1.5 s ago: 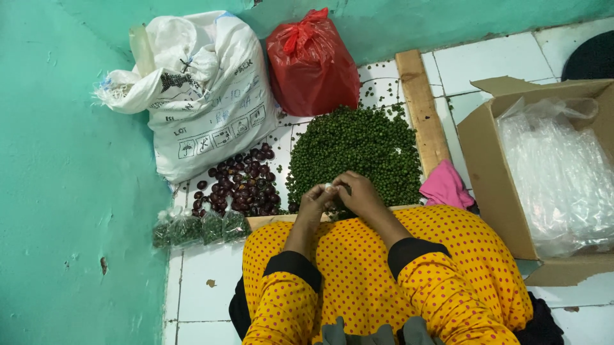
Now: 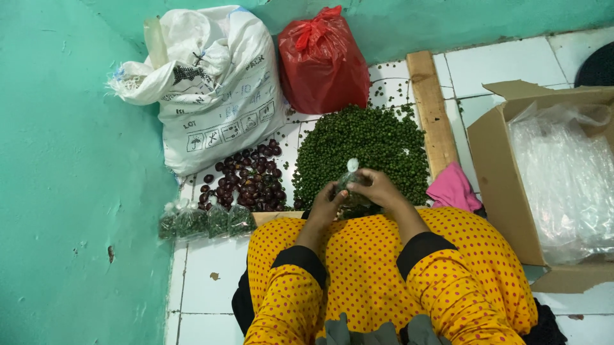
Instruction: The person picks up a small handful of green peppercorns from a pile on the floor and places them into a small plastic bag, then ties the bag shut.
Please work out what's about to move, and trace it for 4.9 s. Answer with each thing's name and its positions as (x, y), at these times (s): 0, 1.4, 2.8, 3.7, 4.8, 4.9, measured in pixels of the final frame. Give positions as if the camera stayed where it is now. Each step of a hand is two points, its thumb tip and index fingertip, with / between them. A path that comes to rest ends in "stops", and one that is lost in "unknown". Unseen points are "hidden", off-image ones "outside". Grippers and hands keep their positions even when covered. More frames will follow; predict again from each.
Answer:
small knotted plastic bag of green peppercorns: (351, 190) (218, 216) (208, 209) stops
narrow clear plastic bag: hidden hidden hidden hidden (394, 133) (358, 139)
left hand: (346, 190)/(342, 184) (215, 221)/(206, 225) (223, 216)/(219, 216) (562, 190)/(561, 193) (357, 149)/(354, 149) (316, 149)/(317, 153)
right hand: (346, 184)/(350, 175) (212, 206)/(221, 202) (245, 193)/(247, 192) (583, 198)/(608, 183) (395, 136)/(404, 133) (384, 143)/(393, 137)

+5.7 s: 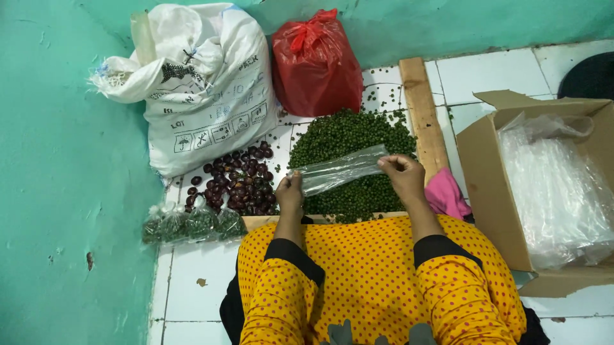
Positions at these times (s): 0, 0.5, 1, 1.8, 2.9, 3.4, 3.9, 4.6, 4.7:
narrow clear plastic bag: (340, 171) (333, 177) (312, 168) (306, 174) (306, 174) (308, 174) (313, 175) (296, 178) (288, 174)
small handful of green peppercorns: hidden hidden hidden hidden hidden (368, 175) (351, 181) hidden hidden
left hand: (298, 173)/(299, 182) (291, 171)/(292, 174) (336, 189)/(333, 182) (318, 187)/(318, 174) (326, 186)/(321, 165) (329, 186)/(322, 165) (332, 189)/(329, 169) (301, 183)/(286, 166) (298, 180)/(282, 164)
right hand: (378, 163)/(380, 158) (374, 172)/(372, 166) (335, 187)/(331, 176) (368, 172)/(363, 155) (357, 189)/(356, 180) (369, 172)/(365, 165) (345, 182)/(345, 174) (376, 174)/(370, 167) (373, 180)/(368, 174)

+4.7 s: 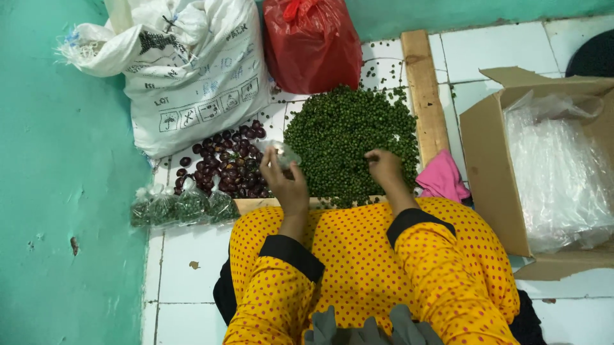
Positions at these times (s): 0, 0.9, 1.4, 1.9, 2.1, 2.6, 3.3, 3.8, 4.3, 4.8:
narrow clear plastic bag: (281, 156) (305, 163) (304, 163) (307, 165) (307, 165) (275, 161) (304, 164) stops
left hand: (292, 163)/(275, 146) (323, 172)/(318, 150) (324, 172)/(317, 150) (329, 173)/(322, 152) (329, 173)/(324, 153) (280, 169)/(259, 152) (323, 175)/(319, 151) (322, 174)/(319, 151) (327, 175)/(329, 157) (330, 173)/(327, 154)
right hand: (371, 163)/(366, 156) (368, 158)/(364, 152) (346, 171)/(346, 164) (346, 162)/(345, 152) (338, 167)/(333, 154) (370, 165)/(369, 151) (364, 163)/(358, 159) (357, 166)/(355, 159) (363, 154)/(361, 148) (342, 157)/(334, 153)

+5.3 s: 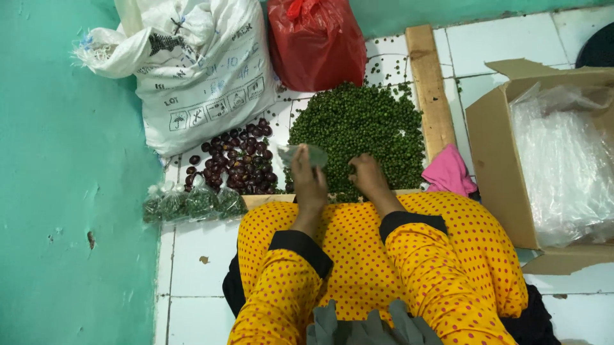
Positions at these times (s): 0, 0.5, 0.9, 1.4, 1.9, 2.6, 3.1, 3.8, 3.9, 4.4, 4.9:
left hand: (316, 166)/(305, 143) (327, 172)/(327, 148) (332, 171)/(330, 149) (294, 169)/(282, 148) (324, 170)/(319, 146) (328, 171)/(323, 150) (292, 165)/(271, 147) (320, 168)/(307, 146) (319, 168)/(307, 146) (320, 168)/(309, 145) (329, 171)/(323, 148)
right hand: (350, 173)/(350, 164) (368, 159)/(363, 149) (344, 161)/(335, 154) (372, 162)/(365, 153) (353, 171)/(350, 162) (352, 153)/(348, 142) (373, 153)/(366, 144) (359, 162)/(357, 153) (365, 162)/(358, 152) (361, 162)/(354, 156) (338, 158)/(334, 149)

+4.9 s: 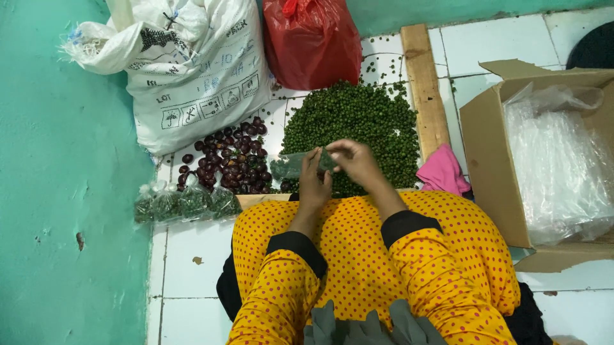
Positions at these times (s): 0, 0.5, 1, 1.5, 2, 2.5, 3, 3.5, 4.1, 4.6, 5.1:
narrow clear plastic bag: (297, 165) (287, 160) (295, 163) (297, 163) (283, 161) (294, 165) (297, 166) (297, 166) (297, 166) (281, 163) (296, 165)
left hand: (325, 170)/(319, 147) (298, 162)/(282, 145) (314, 165)/(305, 142) (318, 168)/(312, 144) (283, 163)/(266, 144) (314, 165)/(306, 142) (322, 172)/(319, 148) (322, 171)/(317, 147) (324, 173)/(322, 151) (281, 163)/(262, 145) (322, 172)/(319, 146)
right hand: (334, 157)/(330, 147) (342, 169)/(334, 154) (352, 156)/(356, 147) (360, 145)/(361, 140) (366, 151)/(359, 141) (348, 167)/(347, 164) (362, 157)/(360, 144) (354, 169)/(352, 160) (335, 160)/(330, 152) (367, 158)/(358, 148) (349, 165)/(348, 160)

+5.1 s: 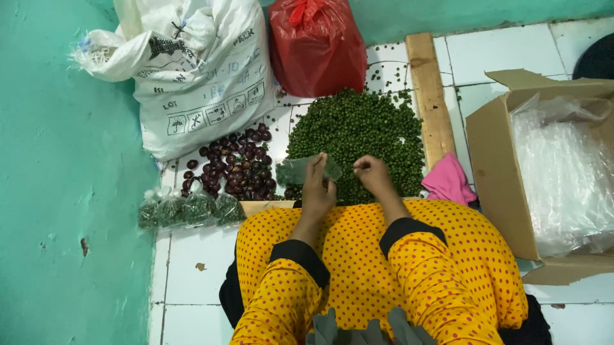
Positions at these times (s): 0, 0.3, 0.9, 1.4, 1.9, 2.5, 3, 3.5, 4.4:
left hand: (329, 178)/(326, 152) (332, 180)/(331, 155) (312, 174)/(303, 149) (320, 177)/(309, 153) (331, 180)/(326, 154) (332, 181)/(327, 155) (329, 177)/(322, 153) (332, 178)/(325, 153) (327, 173)/(322, 149)
right hand: (355, 171)/(355, 166) (370, 159)/(366, 153) (369, 157)/(362, 149) (353, 178)/(354, 171) (365, 165)/(360, 157) (372, 160)/(368, 151) (364, 163)/(365, 155) (340, 168)/(333, 153) (359, 171)/(356, 164)

